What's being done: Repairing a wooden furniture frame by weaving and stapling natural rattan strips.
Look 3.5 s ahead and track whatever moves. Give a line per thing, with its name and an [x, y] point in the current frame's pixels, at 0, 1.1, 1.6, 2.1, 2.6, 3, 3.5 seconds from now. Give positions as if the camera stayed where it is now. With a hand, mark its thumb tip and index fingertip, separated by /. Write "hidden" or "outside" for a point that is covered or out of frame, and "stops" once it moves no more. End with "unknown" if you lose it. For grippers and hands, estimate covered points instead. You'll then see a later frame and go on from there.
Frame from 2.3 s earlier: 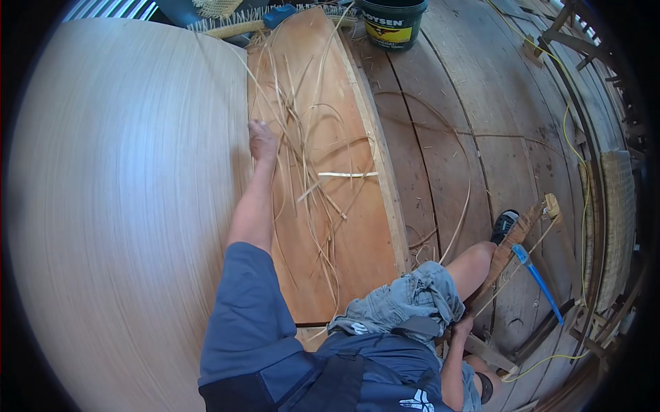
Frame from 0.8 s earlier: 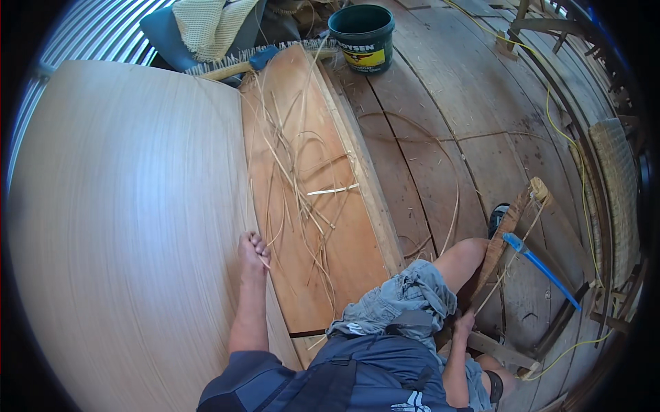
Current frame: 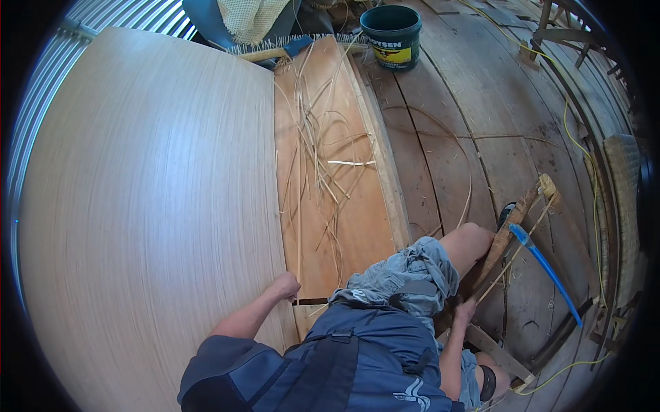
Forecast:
thin rattan strip: [299, 232] [273, 166] [289, 151] [279, 144] [269, 151] [250, 142] [408, 244]
left hand: [296, 285]/[297, 292] [260, 135]/[258, 136] [290, 157]/[288, 158] [283, 142]/[281, 146] [277, 161]/[281, 158] [256, 140]/[265, 144] [380, 256]/[377, 270]
right hand: [460, 297]/[471, 291] [462, 304]/[476, 298] [465, 305]/[475, 301] [464, 304]/[476, 300] [462, 300]/[473, 294] [472, 294]/[477, 292] [416, 254]/[411, 243]

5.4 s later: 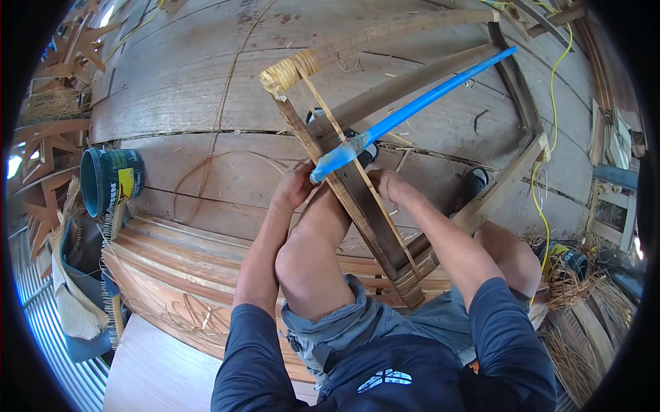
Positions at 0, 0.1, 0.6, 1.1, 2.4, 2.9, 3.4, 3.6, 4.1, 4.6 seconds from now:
thin rattan strip: hidden [347, 168] [389, 195] [301, 164] [305, 134] [305, 126] [337, 137] [336, 146] [312, 151] [309, 147]
left hand: [309, 162]/[313, 157] [274, 153]/[278, 149] [255, 166]/[264, 160] [267, 180]/[274, 173] [305, 150]/[305, 145] [324, 142]/[323, 139] [320, 152]/[323, 146] [320, 148]/[325, 147] [310, 144]/[322, 147] [303, 143]/[320, 140]
right hand: [370, 184]/[369, 183] [388, 186]/[387, 187] [389, 187]/[390, 193] [382, 191]/[386, 198] [315, 180]/[304, 178] [305, 134]/[318, 127] [358, 120]/[372, 120] [372, 154]/[377, 150] [320, 163]/[321, 158] [315, 163]/[317, 157]

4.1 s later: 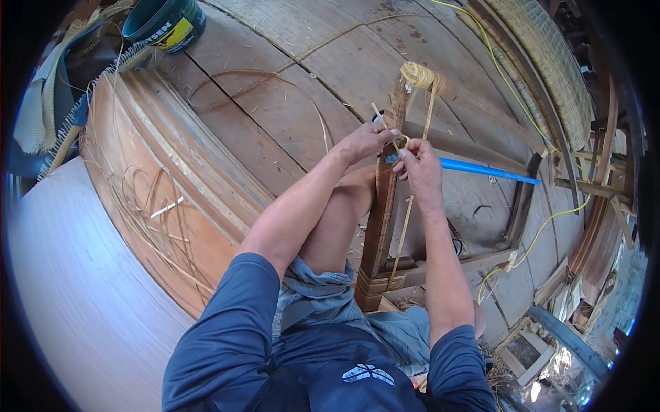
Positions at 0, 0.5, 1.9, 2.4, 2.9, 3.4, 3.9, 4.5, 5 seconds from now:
thin rattan strip: [396, 139] [397, 134] [392, 143] [390, 143] [394, 149] [392, 155] stops
left hand: [395, 133]/[397, 142] [395, 129]/[400, 136] [385, 128]/[393, 133] [384, 126]/[390, 133] [377, 130]/[376, 141] [358, 134]/[349, 147] [345, 140]/[343, 149] [358, 139]/[359, 152] [385, 153]/[384, 163]
right hand: [402, 151]/[403, 149] [399, 148]/[402, 146] [403, 141]/[404, 148] [400, 138]/[402, 140] [440, 163]/[436, 167] [444, 179]/[441, 184] [442, 168]/[437, 167] [433, 169]/[432, 157] [426, 171]/[422, 161]

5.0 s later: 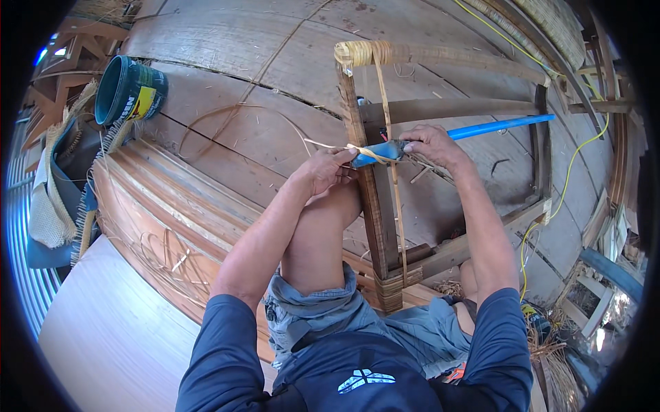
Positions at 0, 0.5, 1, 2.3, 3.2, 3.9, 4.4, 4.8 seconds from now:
left hand: [355, 149]/[359, 158] [364, 152]/[359, 163] [341, 141]/[347, 160] [339, 145]/[333, 148] [325, 131]/[334, 141] [331, 113]/[331, 130] [324, 113]/[321, 122] [358, 128]/[357, 141]
right hand: [407, 152]/[401, 141] [410, 154]/[411, 144] [411, 165]/[407, 162] [364, 131]/[370, 146] [371, 149]/[373, 148] [374, 139]/[383, 146] [390, 136]/[393, 153] [385, 133]/[386, 141]

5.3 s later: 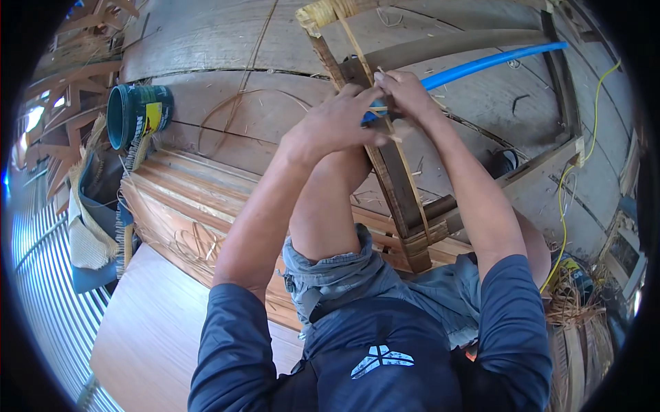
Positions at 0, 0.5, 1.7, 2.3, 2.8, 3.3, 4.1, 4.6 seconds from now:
thin rattan strip: [379, 110] [368, 109] [340, 144] [363, 110] [371, 105] [380, 105] [369, 92] [375, 101]
left hand: [373, 120]/[374, 96] [354, 109]/[355, 106] [365, 108]/[363, 105] [360, 97]/[362, 102] [353, 108]/[359, 105] [354, 108]/[362, 105] stops
right hand: [377, 77]/[381, 92] [384, 77]/[385, 84] [352, 92]/[347, 86] [352, 158]/[339, 146] [382, 82]/[379, 79] [407, 94]/[403, 92] [374, 65]/[368, 51] [382, 77]/[380, 78]

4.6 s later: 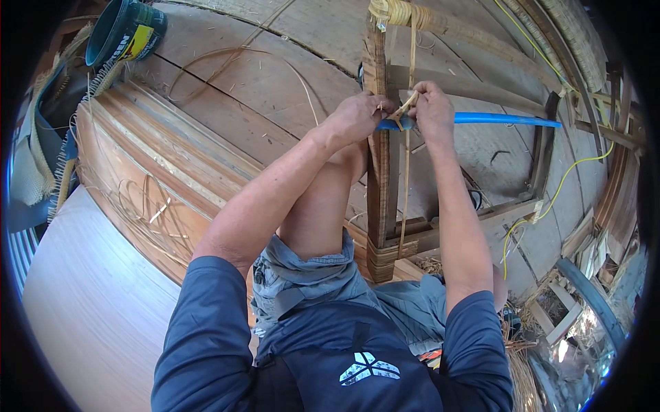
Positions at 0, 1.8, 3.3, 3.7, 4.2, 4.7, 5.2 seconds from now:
thin rattan strip: [400, 111] [395, 117] [387, 110] [387, 113] [387, 110] [381, 119] [378, 126]
right hand: [415, 93]/[412, 92] [382, 143]/[381, 151] [398, 92]/[388, 81] [403, 101]/[400, 91] [398, 105]/[396, 102] [397, 113]/[395, 101] [401, 107]/[400, 102]

